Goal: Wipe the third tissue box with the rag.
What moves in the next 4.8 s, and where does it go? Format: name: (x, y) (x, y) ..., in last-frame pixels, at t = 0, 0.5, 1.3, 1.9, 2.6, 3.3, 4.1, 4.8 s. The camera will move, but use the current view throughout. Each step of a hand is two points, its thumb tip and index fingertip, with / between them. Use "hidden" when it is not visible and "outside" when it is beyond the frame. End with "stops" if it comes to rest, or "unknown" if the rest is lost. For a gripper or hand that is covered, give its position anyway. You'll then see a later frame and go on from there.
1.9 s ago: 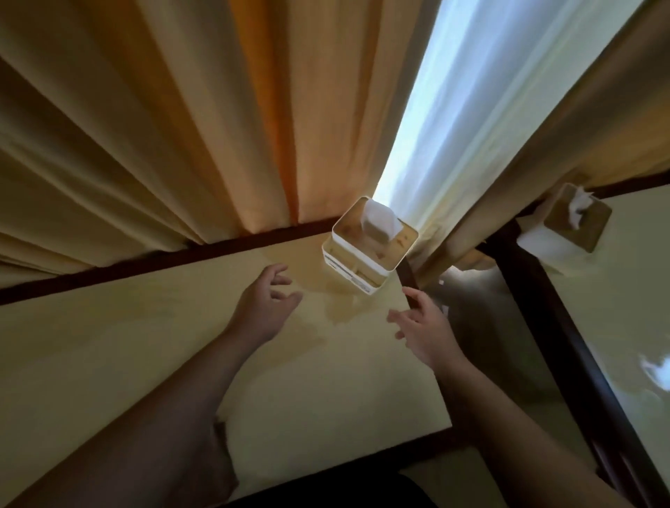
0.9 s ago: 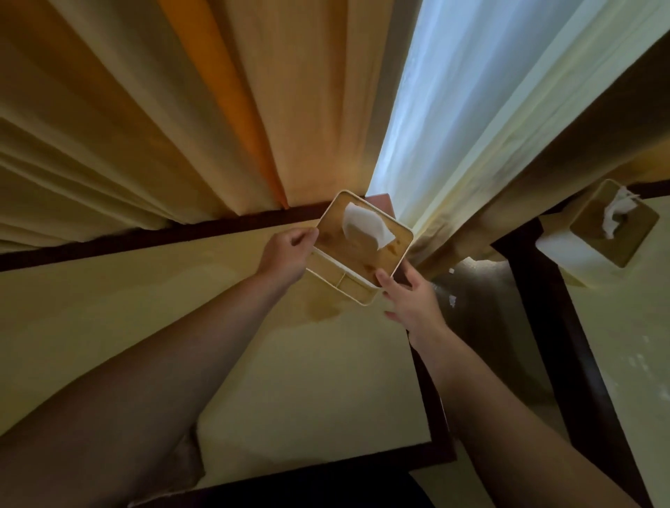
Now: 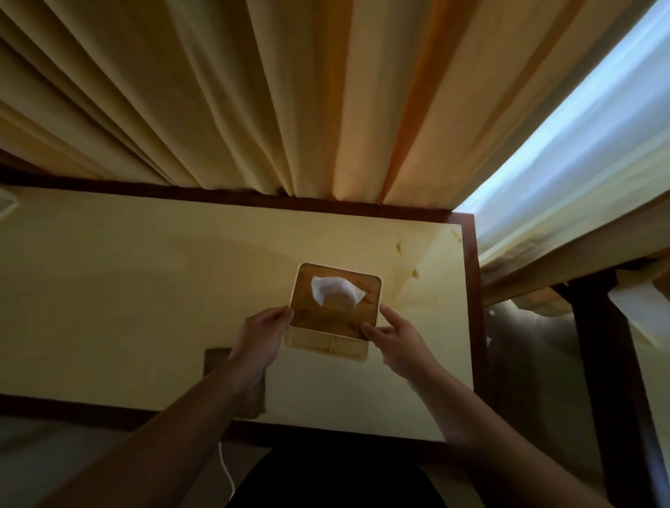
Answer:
brown rag: (234, 383) (234, 383) (234, 391) (320, 370) (353, 346) (352, 343) (358, 341) (359, 305)
left hand: (291, 309)/(295, 306) (263, 317)/(263, 311) (217, 396)/(214, 391) (297, 390)/(298, 376) (343, 311)/(344, 303) (335, 297)/(335, 270) stops
right hand: (361, 323)/(372, 299) (364, 320)/(382, 297) (327, 347)/(319, 326) (302, 391)/(307, 373) (357, 329)/(375, 316) (358, 326)/(359, 315) (359, 322)/(356, 319) (358, 279)/(361, 283)

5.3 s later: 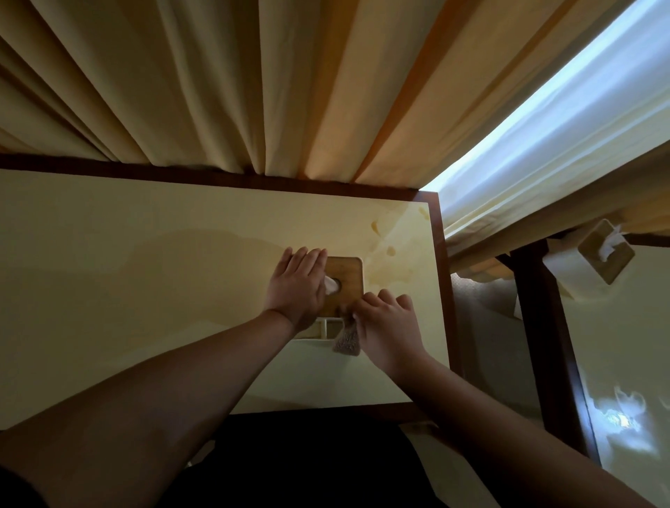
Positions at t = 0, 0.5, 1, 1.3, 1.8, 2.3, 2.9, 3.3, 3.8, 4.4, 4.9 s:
white tissue box with wooden lid and side compartments: (325, 295) (325, 294) (324, 295) (325, 295) (325, 294) (324, 296) (326, 295) (317, 315) (301, 333) (306, 321) (305, 319)
brown rag: (349, 331) (348, 286) (351, 325) (349, 325) (349, 285) (347, 330) (351, 286) (349, 313) (348, 351) (349, 344) (344, 335)
left hand: (321, 278)/(319, 253) (321, 278)/(319, 255) (321, 277)/(319, 254) (322, 277)/(321, 254) (324, 277)/(320, 255) (320, 277)/(318, 254) (326, 276)/(320, 255) (334, 305)/(333, 270) (327, 322)/(306, 261) (322, 324)/(310, 268) (329, 299)/(305, 288)
right hand: (358, 325)/(354, 321) (355, 261)/(353, 262) (352, 301)/(349, 302) (355, 304)/(352, 303) (355, 259)/(353, 262) (358, 309)/(351, 309) (357, 259)/(355, 262) (361, 288)/(353, 282) (364, 340)/(361, 332) (345, 327)/(340, 320) (341, 326)/(351, 320)

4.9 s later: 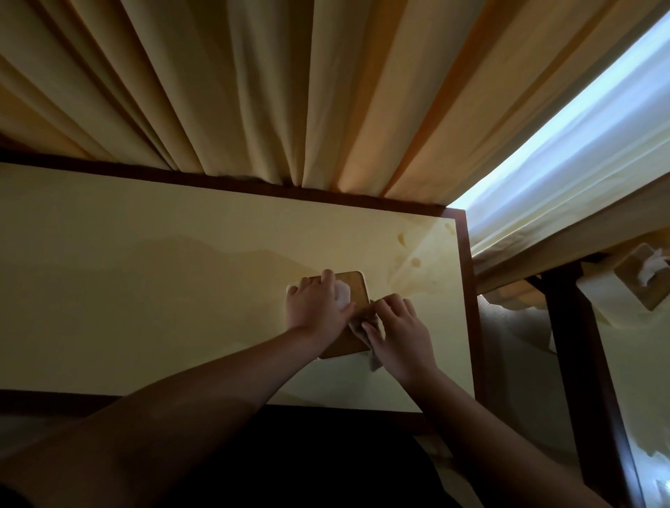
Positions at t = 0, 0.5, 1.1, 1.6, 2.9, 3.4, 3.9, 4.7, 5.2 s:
brown rag: (366, 333) (362, 327) (364, 347) (362, 337) (357, 318) (363, 332) (367, 337) (370, 354) (354, 305)
left hand: (354, 298)/(332, 286) (354, 298)/(330, 297) (357, 306)/(352, 293) (340, 295)/(330, 268) (339, 297)/(330, 270) (338, 296)/(329, 268) (340, 295)/(329, 268) (339, 298)/(329, 269) (338, 300)/(327, 274)
right hand: (365, 324)/(374, 320) (362, 316)/(362, 316) (365, 327)/(368, 321) (364, 316)/(362, 312) (358, 291)/(361, 297) (359, 313)/(363, 313) (363, 317)/(367, 318) (360, 329)/(364, 334) (356, 285)/(356, 290)

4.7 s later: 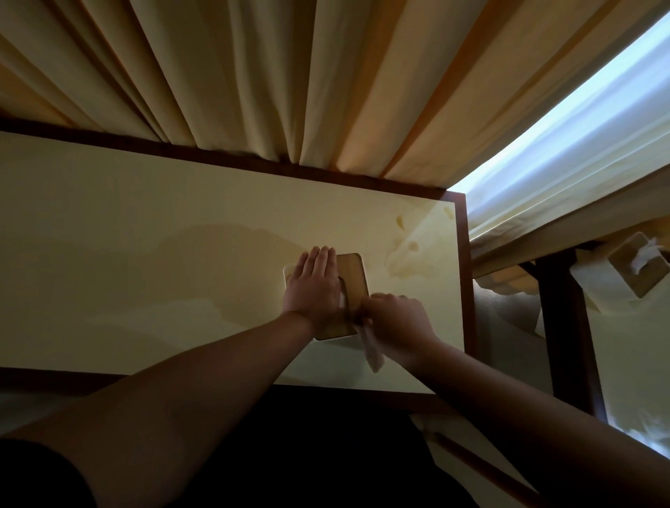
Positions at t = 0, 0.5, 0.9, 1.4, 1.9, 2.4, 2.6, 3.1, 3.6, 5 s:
white tissue box with wooden lid and side compartments: (329, 297) (331, 297) (331, 298) (329, 297) (329, 295) (309, 314) stops
brown rag: (367, 336) (353, 287) (356, 289) (362, 331) (353, 274) (345, 337) (352, 338) (354, 330) (336, 298) (346, 314)
left hand: (337, 279)/(327, 251) (336, 282)/(325, 255) (336, 283)/(326, 257) (335, 279)/(326, 257) (336, 280)/(329, 257) (334, 308)/(358, 274) (335, 312)/(332, 264) (317, 300)/(309, 299) (314, 300)/(309, 279) (315, 300)/(310, 277)
right hand: (358, 311)/(362, 316) (355, 267)/(354, 272) (358, 268)/(362, 279) (356, 318)/(360, 318) (356, 260)/(352, 245) (362, 327)/(366, 328) (367, 325)/(367, 322) (349, 311)/(352, 301) (338, 305)/(334, 296) (347, 305)/(348, 302)

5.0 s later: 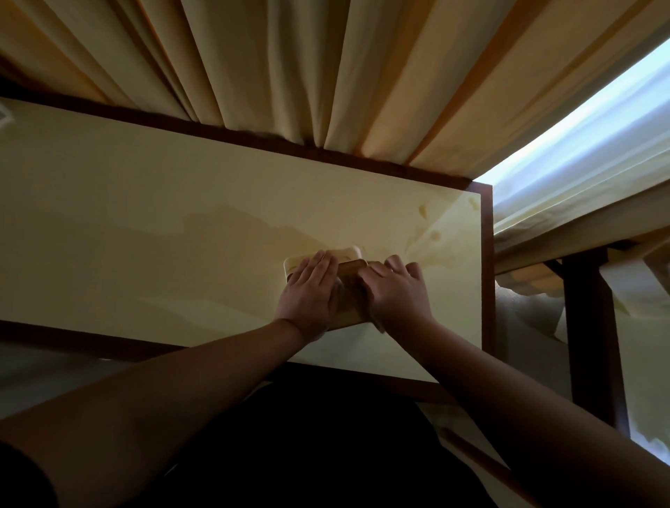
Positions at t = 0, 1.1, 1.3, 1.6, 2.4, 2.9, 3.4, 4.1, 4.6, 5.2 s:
white tissue box with wooden lid and side compartments: (330, 291) (334, 293) (335, 295) (334, 294) (347, 294) (344, 289) (345, 282) stops
brown rag: (365, 296) (372, 322) (368, 331) (367, 323) (373, 328) (395, 324) (371, 311) (355, 269) (366, 325) (353, 267)
left hand: (335, 281)/(330, 258) (339, 282)/(334, 259) (340, 284)/(335, 260) (340, 283)/(335, 261) (348, 305)/(369, 269) (356, 319)/(310, 246) (360, 285)/(346, 229) (343, 267)/(336, 242) (340, 268)/(335, 239) (341, 268)/(334, 244)
right hand: (367, 288)/(367, 285) (370, 308)/(371, 307) (371, 334)/(365, 324) (366, 306)/(369, 302) (390, 314)/(392, 307) (407, 325)/(402, 308) (367, 291)/(371, 278) (361, 249)/(357, 244) (361, 322)/(364, 316) (363, 246)/(358, 241)

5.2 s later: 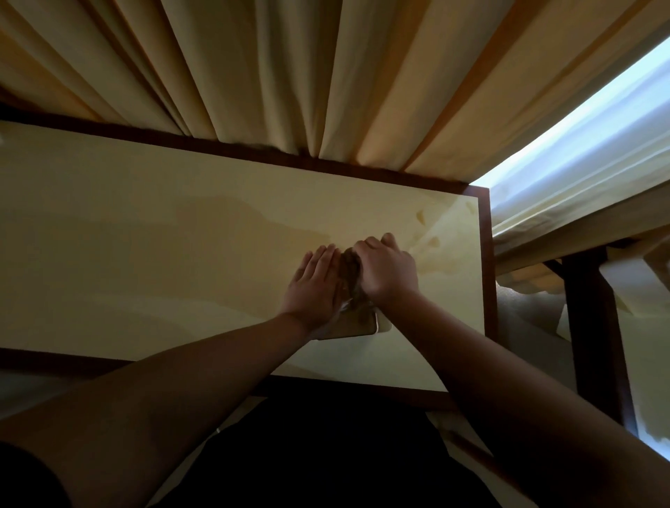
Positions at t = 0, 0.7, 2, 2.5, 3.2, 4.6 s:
brown rag: (353, 280) (366, 332) (354, 284) (372, 335) (357, 282) (393, 308)
left hand: (341, 281)/(333, 256) (341, 281)/(332, 254) (345, 278)/(332, 255) (340, 279)/(333, 252) (343, 281)/(334, 251) (372, 292)/(339, 254)
right hand: (362, 258)/(358, 252) (375, 331)/(369, 322) (356, 270)/(356, 260) (369, 337)/(366, 324) (367, 263)/(367, 261) (397, 301)/(390, 292)

